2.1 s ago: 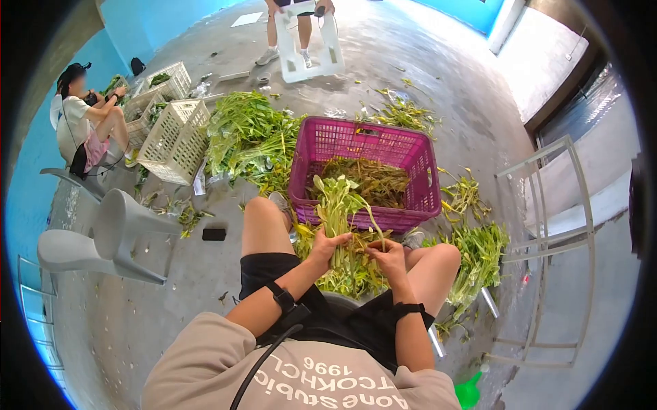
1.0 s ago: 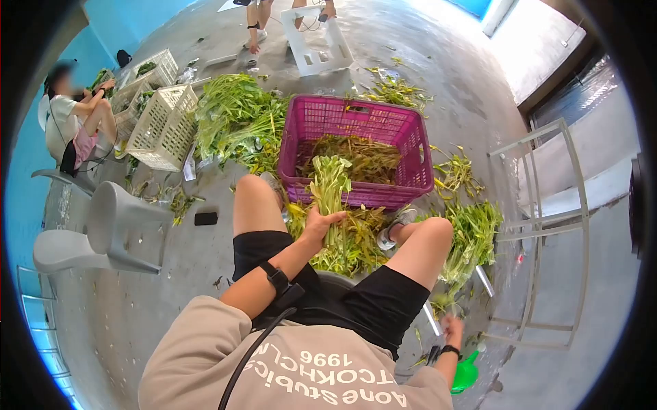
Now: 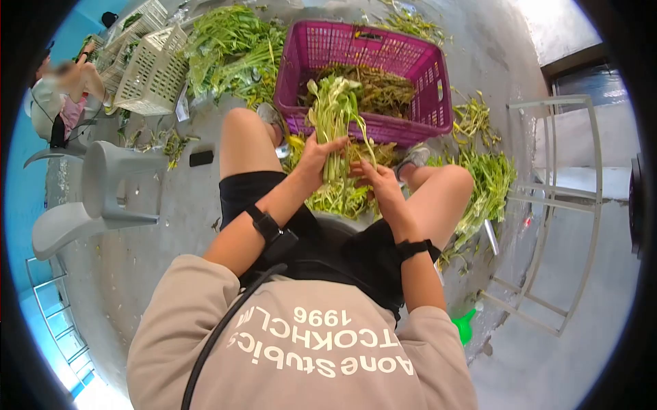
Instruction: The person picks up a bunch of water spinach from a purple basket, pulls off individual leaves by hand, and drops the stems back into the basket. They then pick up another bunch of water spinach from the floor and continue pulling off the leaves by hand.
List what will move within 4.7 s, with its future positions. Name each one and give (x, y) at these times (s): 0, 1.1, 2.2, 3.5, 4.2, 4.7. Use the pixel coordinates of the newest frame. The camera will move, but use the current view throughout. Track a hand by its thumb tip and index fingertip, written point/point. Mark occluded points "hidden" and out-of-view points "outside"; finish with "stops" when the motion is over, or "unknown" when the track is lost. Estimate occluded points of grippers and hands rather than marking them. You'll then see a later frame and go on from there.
few water spinach stalks: (365, 137) (399, 136) (390, 132) stops
left hand: (346, 138)/(341, 132) (344, 140)/(337, 135) (354, 148)/(350, 143) stops
right hand: (364, 159)/(353, 167) (382, 152)/(373, 158) (374, 155)/(368, 160) stops

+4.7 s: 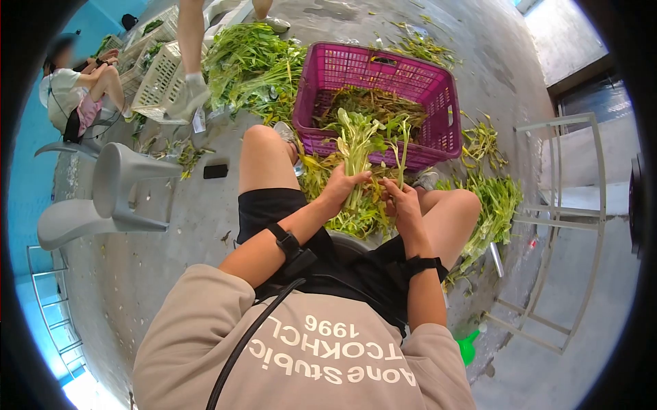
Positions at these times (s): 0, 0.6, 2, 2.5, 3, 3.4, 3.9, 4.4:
bunch of water spinach: (355, 151) (356, 149) (350, 140) (353, 144) (350, 142) (351, 140) (335, 137) (348, 149)
left hand: (369, 171)/(364, 166) (367, 170)/(365, 166) (362, 164)/(358, 160) (368, 170)/(363, 164) (366, 170)/(359, 160) (364, 166)/(360, 159) (351, 156)/(345, 153) (361, 162)/(359, 161)

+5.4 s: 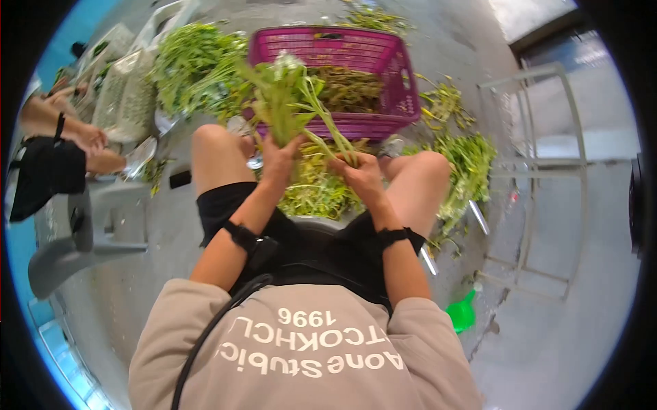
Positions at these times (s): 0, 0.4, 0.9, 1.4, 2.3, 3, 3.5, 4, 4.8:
bunch of water spinach: (280, 106) (288, 118) (295, 119) (301, 123) (242, 105) (310, 124) (321, 121) stops
few water spinach stalks: (328, 121) (487, 98) (515, 216) (485, 249) (383, 84) (349, 125) (355, 126) stops
left hand: (303, 136)/(293, 128) (304, 138)/(297, 137) (310, 140)/(304, 139) (312, 142)/(307, 142) (266, 119)/(263, 121) (312, 143)/(315, 137) (331, 159)/(330, 145) stops
right hand: (333, 160)/(333, 162) (475, 124)/(469, 122) (502, 230)/(497, 232) (492, 248)/(488, 248) (438, 110)/(433, 109) (340, 151)/(328, 158) (332, 158)/(334, 156) stops

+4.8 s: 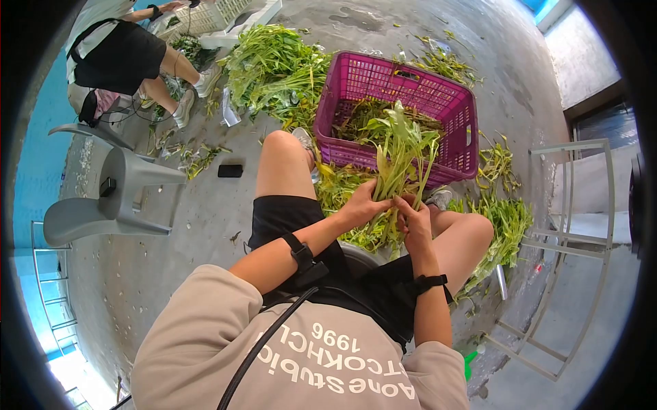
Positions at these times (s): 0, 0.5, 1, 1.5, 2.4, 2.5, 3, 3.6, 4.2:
bunch of water spinach: (393, 159) (393, 159) (390, 158) (388, 159) (371, 151) (373, 153) (374, 152) (375, 151) (345, 140)
left hand: (396, 201)/(396, 188) (394, 202)/(395, 188) (393, 199)/(393, 187) (392, 196)/(391, 185) (382, 186)/(378, 177) (385, 189)/(379, 180) (387, 191)/(380, 181) (387, 190)/(382, 181) (363, 170)/(356, 162)

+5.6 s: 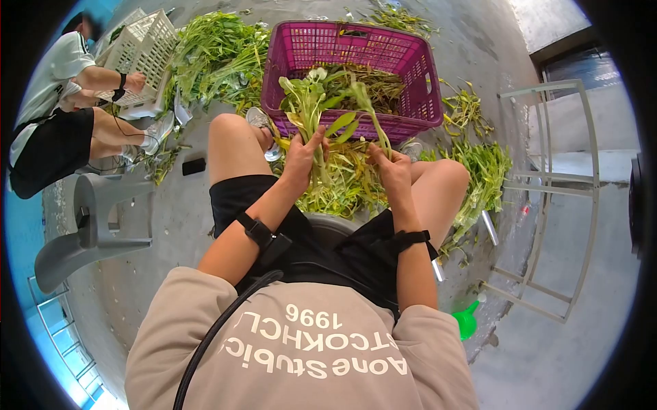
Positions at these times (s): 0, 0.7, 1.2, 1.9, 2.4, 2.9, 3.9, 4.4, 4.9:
bunch of water spinach: (308, 113) (330, 120) (311, 115) (306, 115) (329, 118) (308, 111) (298, 112) (309, 110) (304, 109)
few water spinach stalks: (376, 123) (367, 121) (395, 126) (387, 128) (364, 124) (377, 127) (358, 120) (344, 122) (344, 126)
left hand: (323, 128)/(322, 135) (343, 142)/(342, 140) (329, 133)/(325, 133) (327, 134)/(320, 137) (344, 148)/(342, 142) (332, 138)/(328, 131) (322, 128)/(316, 128) (336, 139)/(330, 137) (332, 140)/(324, 136)
right hand: (370, 148)/(368, 157) (348, 158)/(348, 156) (378, 145)/(376, 143) (372, 148)/(369, 147) (346, 157)/(344, 161) (355, 152)/(356, 158) (351, 156)/(345, 156) (339, 166)/(332, 165) (338, 163)/(336, 164)

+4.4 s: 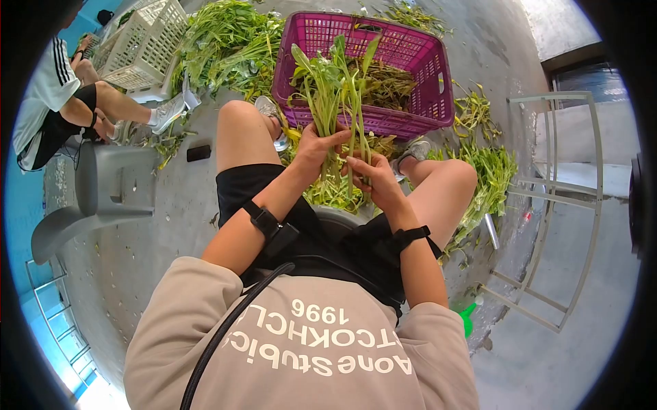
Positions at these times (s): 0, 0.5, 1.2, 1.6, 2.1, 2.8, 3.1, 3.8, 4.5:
bunch of water spinach: (323, 100) (318, 99) (322, 99) (349, 105) (339, 106) (337, 110) (336, 107) (286, 107) (326, 106)
few water spinach stalks: (358, 115) (358, 119) (382, 114) (402, 123) (391, 116) (376, 124) (374, 124) (389, 119) (372, 121)
left hand: (349, 132)/(343, 129) (345, 132)/(337, 128) (341, 128)/(334, 129) (354, 137)/(356, 135) (354, 131)/(352, 129) (355, 130)/(350, 134) (355, 128)/(349, 133) (310, 107)/(306, 112) (344, 126)/(339, 131)
right hand: (351, 159)/(344, 158) (350, 155)/(347, 157) (372, 146)/(369, 148) (385, 136)/(376, 144) (373, 140)/(367, 140) (358, 150)/(356, 150) (355, 151)/(355, 152) (380, 143)/(369, 139) (367, 150)/(357, 152)

